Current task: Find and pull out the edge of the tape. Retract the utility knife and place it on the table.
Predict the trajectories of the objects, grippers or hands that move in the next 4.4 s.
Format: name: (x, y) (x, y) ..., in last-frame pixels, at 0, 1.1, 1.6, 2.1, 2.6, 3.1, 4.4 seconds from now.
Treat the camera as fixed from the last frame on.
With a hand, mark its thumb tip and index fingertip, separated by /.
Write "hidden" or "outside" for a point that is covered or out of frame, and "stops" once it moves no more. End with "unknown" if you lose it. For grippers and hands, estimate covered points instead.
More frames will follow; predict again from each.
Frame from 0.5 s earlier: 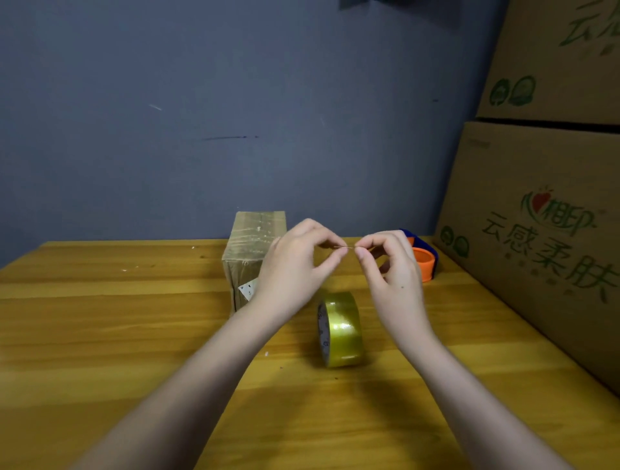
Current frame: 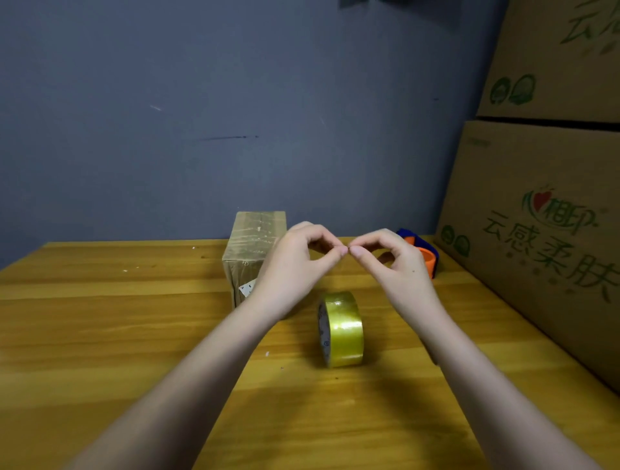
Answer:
yellowish clear tape roll: (341, 329) (338, 322) (336, 295) (339, 291) (342, 294) (345, 309) (369, 266)
left hand: (348, 248)/(347, 251) (350, 289)/(353, 305) (341, 284)/(348, 290) (343, 298)/(353, 293) (363, 318)/(343, 263) (367, 333)/(353, 295) (384, 278)/(379, 263)
right hand: (352, 247)/(348, 246) (350, 239)/(351, 241) (366, 241)/(366, 245) (354, 259)/(355, 264) (336, 256)/(334, 240) (330, 238)/(309, 269) (401, 303)/(414, 291)

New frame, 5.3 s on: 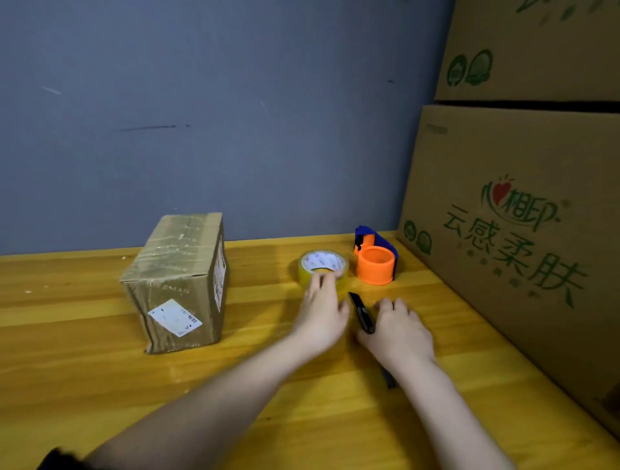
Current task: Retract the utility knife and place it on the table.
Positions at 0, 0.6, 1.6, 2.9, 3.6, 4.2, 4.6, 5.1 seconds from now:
black and silver utility knife: (371, 335) (365, 332) (263, 314) (250, 325) (247, 324) (248, 320) (265, 306) (260, 296)
left hand: (345, 297)/(341, 270) (368, 318)/(354, 287) (282, 341)/(281, 354) (282, 355)/(292, 336) (281, 359)/(294, 337) (277, 358)/(289, 328) (286, 339)/(290, 343) (280, 324)/(282, 329)
right hand: (355, 324)/(378, 302) (355, 311)/(372, 315) (288, 298)/(279, 308) (258, 340)/(254, 298) (253, 341)/(248, 314) (262, 332)/(256, 309) (274, 316)/(279, 293) (270, 303)/(267, 296)

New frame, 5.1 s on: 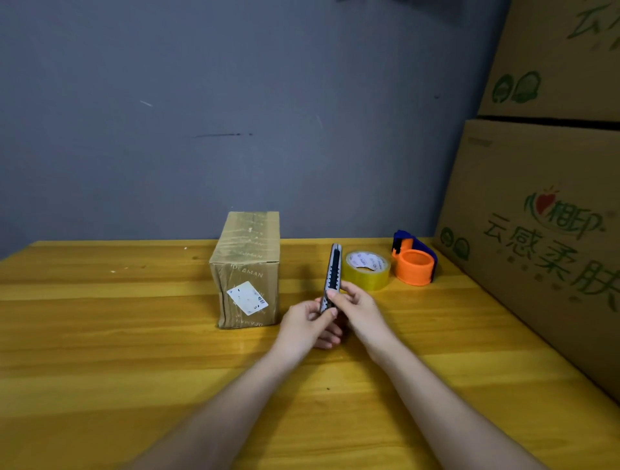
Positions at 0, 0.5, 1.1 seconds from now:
left hand: (335, 310)/(337, 314) (336, 292)/(328, 291) (316, 292)/(313, 288)
right hand: (327, 291)/(322, 285) (321, 276)/(331, 273) (322, 285)/(321, 286)

